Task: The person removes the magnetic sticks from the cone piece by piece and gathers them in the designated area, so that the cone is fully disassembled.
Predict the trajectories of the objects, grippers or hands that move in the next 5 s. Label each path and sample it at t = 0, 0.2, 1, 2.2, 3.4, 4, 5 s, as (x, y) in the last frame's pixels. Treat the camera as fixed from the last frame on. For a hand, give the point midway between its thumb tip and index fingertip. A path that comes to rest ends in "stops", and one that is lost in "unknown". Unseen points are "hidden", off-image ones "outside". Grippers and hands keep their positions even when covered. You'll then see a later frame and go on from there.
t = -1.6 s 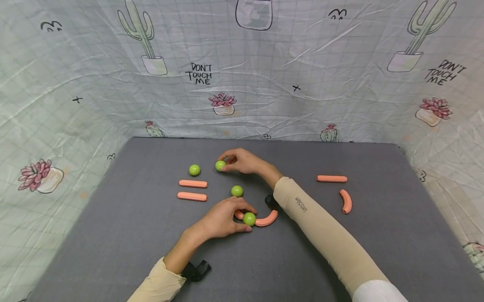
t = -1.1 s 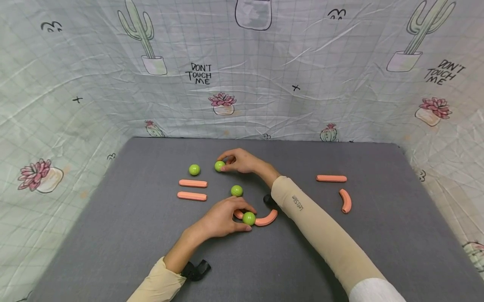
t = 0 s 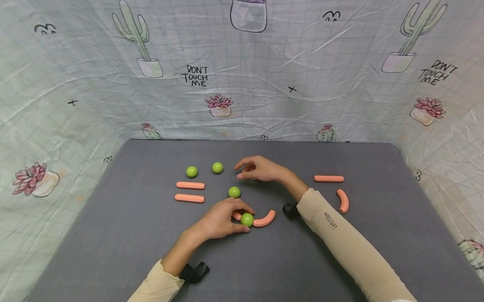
curved pink magnetic stick: (266, 221) (266, 221) (267, 219) (268, 214) (272, 211) (275, 208) (274, 205)
left hand: (251, 223) (251, 223) (252, 223) (252, 219) (253, 217) (250, 215) (242, 211)
right hand: (235, 174) (242, 178) (260, 193) (267, 216) (268, 216) (269, 209) (268, 210)

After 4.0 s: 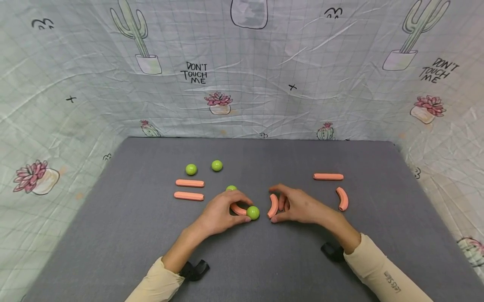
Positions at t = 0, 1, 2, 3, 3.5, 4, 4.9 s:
curved pink magnetic stick: (275, 206) (274, 203) (299, 190) (330, 191) (331, 194) stops
green ball: (231, 189) (230, 188) hidden hidden (230, 193) (229, 194) (228, 202)
left hand: (250, 213) (241, 209) (242, 215) stops
right hand: (269, 207) (268, 208) (294, 195) (320, 191) (320, 193) (319, 192) (283, 198)

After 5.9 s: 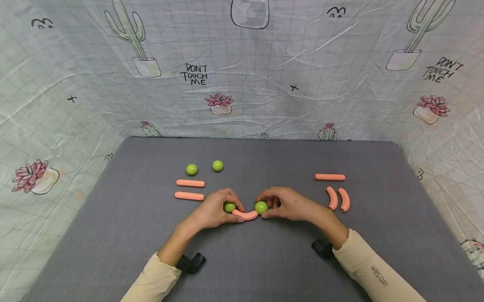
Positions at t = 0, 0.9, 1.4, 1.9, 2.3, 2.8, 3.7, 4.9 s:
green ball: (261, 207) (261, 203) (263, 193) (250, 174) (244, 164) (237, 161) (227, 155) (227, 160)
left hand: (242, 218) (241, 216) (240, 217) (238, 214) (238, 213) (238, 213) (238, 213) (234, 209)
right hand: (258, 211) (257, 207) (258, 196) (247, 175) (240, 164) (234, 162) (225, 156) (247, 170)

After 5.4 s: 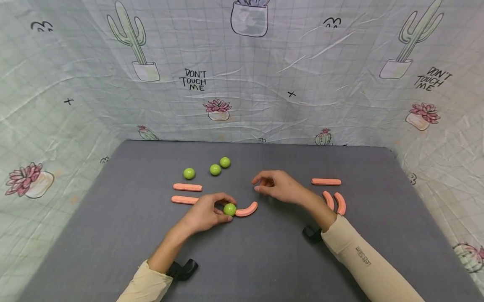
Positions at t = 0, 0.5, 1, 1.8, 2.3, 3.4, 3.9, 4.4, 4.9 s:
curved pink magnetic stick: (247, 211) (253, 210) (252, 211) (262, 210) (263, 207) (285, 194) (305, 194) (317, 198) (319, 200)
right hand: (252, 188) (252, 208) (250, 215) (255, 213) (256, 211) (280, 196) (299, 196) (311, 198) (314, 202)

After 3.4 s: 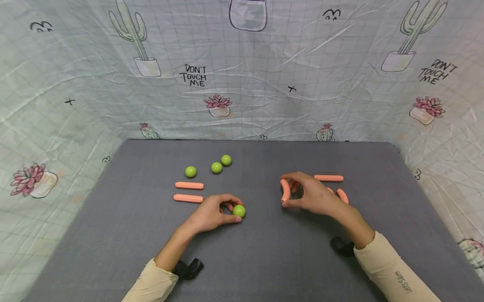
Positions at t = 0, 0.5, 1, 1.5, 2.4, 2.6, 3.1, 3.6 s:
curved pink magnetic stick: (287, 190) (306, 190) (319, 194) (321, 197) (320, 197) (320, 197) stops
green ball: (239, 211) (239, 210) (240, 211) (240, 211) (237, 202) (234, 194) (227, 181) (225, 178)
left hand: (240, 215) (240, 214) (241, 215) (240, 215) (239, 205) (235, 196) (228, 182) (225, 179)
right hand: (281, 193) (301, 193) (313, 194) (315, 198) (314, 196) (313, 195) (307, 189) (299, 181)

